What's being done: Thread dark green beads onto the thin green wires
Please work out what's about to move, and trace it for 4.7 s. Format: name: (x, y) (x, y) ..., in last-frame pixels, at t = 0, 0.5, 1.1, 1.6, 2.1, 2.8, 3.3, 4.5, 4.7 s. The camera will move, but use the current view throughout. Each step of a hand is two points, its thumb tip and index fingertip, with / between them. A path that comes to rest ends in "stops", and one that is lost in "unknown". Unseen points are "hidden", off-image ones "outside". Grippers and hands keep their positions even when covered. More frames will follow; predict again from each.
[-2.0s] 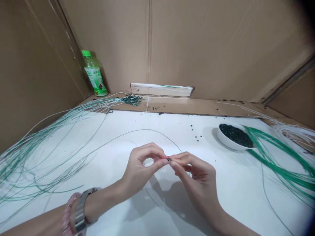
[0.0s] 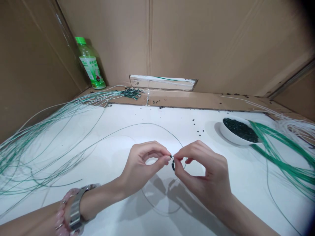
green and white wire pair with threaded beads: (173, 165) (173, 164) (174, 164) (175, 163) (175, 163) (175, 164) (183, 146) (177, 165) (181, 146)

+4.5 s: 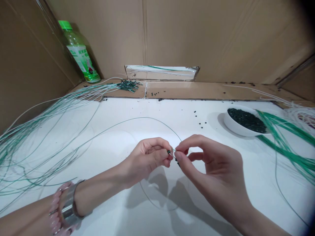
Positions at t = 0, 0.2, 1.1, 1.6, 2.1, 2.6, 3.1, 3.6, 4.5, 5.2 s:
green and white wire pair with threaded beads: (177, 161) (181, 140) (208, 165) (191, 133) (197, 133) (195, 136) (196, 133) hidden hidden hidden
right hand: (178, 155)/(177, 158) (175, 155)/(173, 159) (198, 143)/(196, 152) (188, 146)/(185, 152) (171, 155)/(169, 155) (170, 157)/(163, 153) (176, 154)/(171, 157) unknown

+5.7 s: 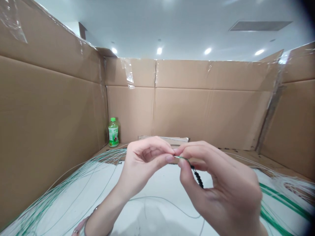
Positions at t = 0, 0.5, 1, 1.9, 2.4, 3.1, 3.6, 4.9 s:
green and white wire pair with threaded beads: (198, 178) (195, 176) (196, 173) (197, 174) (198, 175) (194, 173) stops
left hand: (176, 156)/(178, 156) (178, 157)/(177, 154) (174, 155)/(172, 152) (176, 155)/(175, 153) (177, 156)/(176, 154) (173, 153)/(171, 150) (174, 154)/(173, 151) (175, 154)/(175, 151)

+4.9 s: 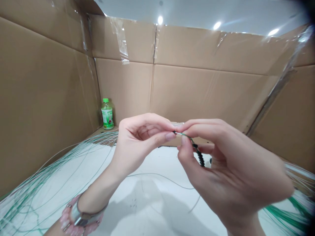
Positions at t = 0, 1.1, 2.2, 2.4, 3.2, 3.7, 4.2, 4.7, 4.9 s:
green and white wire pair with threaded beads: (200, 157) (195, 168) (189, 178) (190, 178) (191, 173) (191, 159) (189, 165) (191, 159) (199, 169)
dark green bead: (175, 132) (174, 130) (173, 128) (173, 128) (174, 130) (171, 129) (171, 130) (182, 139) hidden
left hand: (177, 135)/(179, 131) (175, 132)/(176, 131) (174, 128)/(174, 130) (174, 129)/(176, 130) (175, 132)/(178, 132) (170, 128)/(172, 131) (172, 130)/(170, 134) (184, 141)/(179, 143) (193, 150)/(188, 152)
right hand: (188, 136)/(181, 141) (180, 135)/(177, 137) (181, 135)/(178, 140) (180, 135)/(177, 138) (183, 135)/(178, 139) (178, 135)/(181, 140) (175, 134)/(173, 137) (182, 144)/(180, 145) (192, 153)/(191, 155)

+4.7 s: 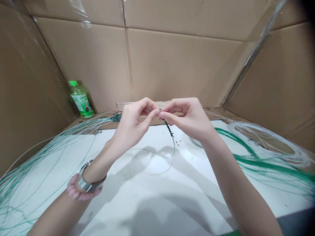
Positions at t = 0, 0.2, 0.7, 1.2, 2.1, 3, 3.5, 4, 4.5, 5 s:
green and white wire pair with threaded beads: (169, 129) (178, 137) (203, 147) (208, 151) (171, 163) (170, 167) (170, 167) (157, 153) stops
left hand: (162, 113)/(158, 117) (173, 121)/(168, 125) (180, 134)/(178, 136) (180, 136)/(177, 137) (156, 159)/(155, 157) (157, 162)/(155, 162) (158, 162)/(156, 163) (158, 162)/(157, 163) (157, 163)/(156, 163) (156, 163)/(157, 159)
right hand: (160, 116)/(159, 117) (171, 124)/(171, 127) (194, 134)/(193, 135) (198, 137)/(196, 140) (160, 159)/(160, 161) (160, 164)/(159, 166) (161, 165)/(158, 167) (158, 162)/(159, 165) stops

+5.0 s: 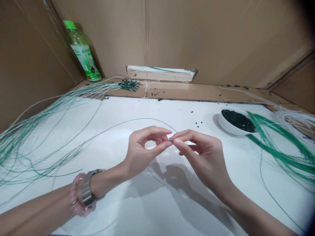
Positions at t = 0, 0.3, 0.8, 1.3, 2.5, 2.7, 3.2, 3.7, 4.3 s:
green and white wire pair with threaded beads: (176, 131) (176, 131) (176, 130) (190, 152) (190, 152) (190, 153) (190, 153) (194, 150) (189, 150)
left hand: (171, 143)/(173, 138) (171, 143)/(173, 142) (173, 142)/(170, 143) (171, 141)/(169, 143) (172, 143)/(170, 145) (172, 143)/(170, 145) (171, 145)/(170, 146) (171, 146)/(173, 147) (169, 142)/(170, 145)
right hand: (174, 141)/(173, 148) (173, 141)/(173, 149) (174, 140)/(173, 148) (178, 142)/(175, 148) (179, 143)/(175, 150) (178, 144)/(175, 149) (179, 146)/(176, 149) (179, 143)/(176, 147) (176, 145)/(170, 145)

